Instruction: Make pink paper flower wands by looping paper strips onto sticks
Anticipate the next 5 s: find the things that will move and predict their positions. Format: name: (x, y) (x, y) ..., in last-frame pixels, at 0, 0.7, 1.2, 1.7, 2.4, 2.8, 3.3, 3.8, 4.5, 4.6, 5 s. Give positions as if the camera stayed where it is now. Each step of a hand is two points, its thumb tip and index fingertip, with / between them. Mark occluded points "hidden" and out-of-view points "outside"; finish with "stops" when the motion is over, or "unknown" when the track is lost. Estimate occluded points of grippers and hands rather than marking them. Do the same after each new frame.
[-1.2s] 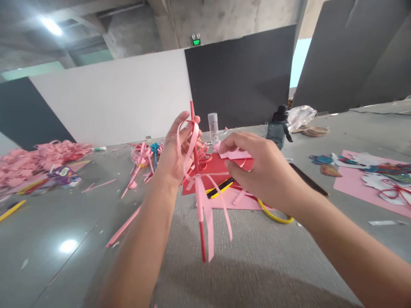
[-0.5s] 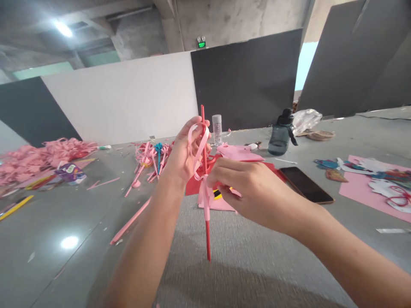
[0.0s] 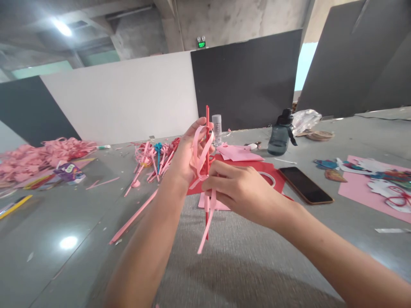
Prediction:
red stick with pink paper strip loops: (207, 174) (229, 169) (229, 170) (230, 165) (237, 168) (240, 179) (231, 173) (235, 171) (237, 174) (237, 174) (241, 171)
left hand: (206, 127)/(204, 121) (213, 130)/(219, 118) (245, 153)/(221, 108) (233, 145)/(202, 115) (235, 138)/(228, 121) (237, 140)/(232, 131) (242, 150)/(225, 130) (235, 149)/(231, 128) (239, 142)/(231, 132) (243, 141)/(232, 130) (240, 140)/(235, 135)
right hand: (217, 185)/(206, 192) (239, 143)/(236, 154) (244, 138)/(239, 147) (256, 134)/(251, 138) (244, 137)/(243, 155) (241, 140)/(248, 158) (247, 137)/(246, 148) (252, 134)/(248, 141) (250, 137)/(245, 142) (252, 136)/(246, 141) (256, 135)/(251, 139)

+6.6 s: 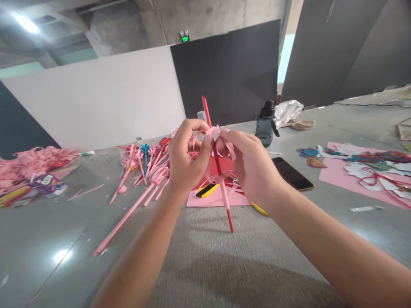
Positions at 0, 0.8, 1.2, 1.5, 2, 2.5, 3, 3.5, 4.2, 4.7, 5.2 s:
red stick with pink paper strip loops: (218, 166) (218, 165) (217, 163) (217, 163) (213, 159) (217, 158) (208, 162) (199, 163) (199, 162) (204, 162) (204, 166)
left hand: (215, 134)/(212, 134) (210, 129)/(214, 135) (209, 124)/(220, 132) (208, 122)/(218, 135) (207, 126)/(209, 131) (206, 142)/(208, 127) (198, 127)/(195, 126) (193, 127)/(189, 126) (196, 127)/(189, 126) (203, 128)/(197, 128) (205, 129)/(198, 127)
right hand: (221, 130)/(224, 150) (221, 131)/(227, 147) (224, 130)/(228, 146) (223, 130)/(224, 146) (218, 132)/(208, 137) (215, 130)/(207, 144) (226, 157)/(222, 162) (223, 184)/(227, 183) (223, 150)/(220, 156) (213, 144)/(218, 147) (215, 141)/(224, 152)

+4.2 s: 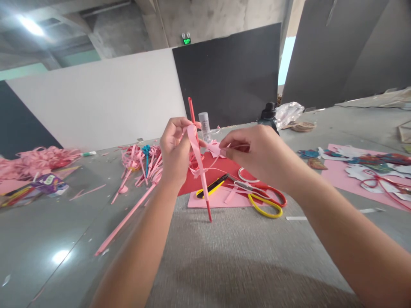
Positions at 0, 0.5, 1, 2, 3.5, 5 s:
red stick with pink paper strip loops: (201, 163) (206, 163) (206, 167) (210, 169) (213, 172) (216, 170)
left hand: (198, 128)/(192, 128) (205, 129)/(199, 130) (207, 131)/(200, 129) (210, 130)/(210, 129) (219, 133)/(212, 134) (224, 136)/(219, 135)
right hand: (225, 151)/(221, 157) (215, 145)/(220, 148) (217, 142)/(225, 154) (222, 141)/(232, 150) (223, 137)/(234, 147) (226, 131)/(232, 140)

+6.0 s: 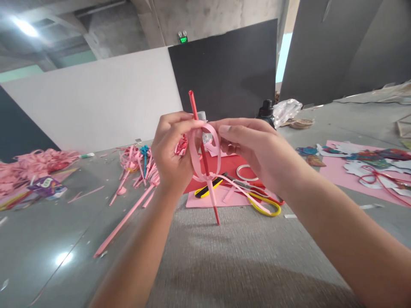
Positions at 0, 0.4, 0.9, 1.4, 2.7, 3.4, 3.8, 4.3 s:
red stick with pink paper strip loops: (205, 161) (193, 163) (192, 169) (191, 173) (210, 177) (213, 182) (210, 173) (207, 168)
left hand: (203, 132)/(208, 125) (178, 124)/(181, 118) (172, 117)/(175, 117) (175, 116)/(178, 120) (212, 134)/(210, 126) (217, 135)/(218, 129) (221, 135)/(217, 131) (201, 124)/(198, 122)
right hand: (217, 130)/(206, 138) (205, 180)/(213, 177) (223, 159)/(207, 157) (210, 136)/(217, 155) (220, 125)/(224, 146) (220, 125)/(226, 144) (218, 128)/(220, 145) (217, 128)/(217, 147)

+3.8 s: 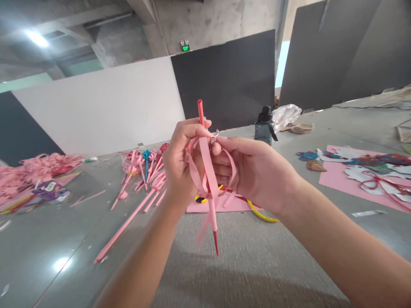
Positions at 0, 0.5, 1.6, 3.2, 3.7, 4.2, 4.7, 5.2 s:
red stick with pink paper strip loops: (209, 180) (206, 174) (176, 178) (192, 187) (192, 188) (194, 190) (192, 192) (201, 194)
left hand: (219, 144)/(216, 140) (200, 133)/(198, 131) (172, 122)/(182, 124) unknown
right hand: (217, 137)/(219, 154) (215, 137)/(216, 155) (207, 190)/(211, 196) (211, 147)/(223, 163) (212, 143)/(220, 157) (214, 143)/(224, 157) (214, 142)/(215, 148) (216, 143)/(216, 150)

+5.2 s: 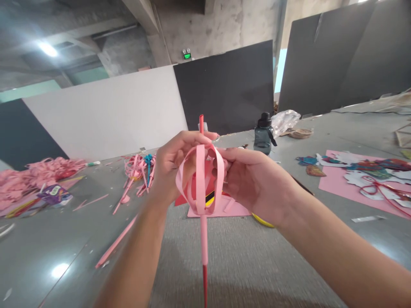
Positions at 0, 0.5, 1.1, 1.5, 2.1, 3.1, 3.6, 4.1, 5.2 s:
red stick with pink paper strip loops: (203, 198) (214, 191) (209, 196) (206, 193) (200, 185) (202, 182) (203, 182) (203, 183) (209, 182)
left hand: (210, 151)/(212, 147) (219, 166)/(220, 134) (195, 186)/(211, 146) (191, 163)/(211, 149) (196, 149)/(203, 147) (202, 157)/(207, 152) (204, 157)/(211, 153) (207, 159)/(210, 153) (205, 152)/(208, 143)
right hand: (216, 151)/(217, 157) (223, 144)/(227, 152) (218, 147)/(227, 160) (205, 156)/(213, 169) (202, 161)/(210, 176) (208, 161)/(216, 180) (209, 163)/(211, 176) (211, 158)/(212, 167) (214, 155)/(212, 165)

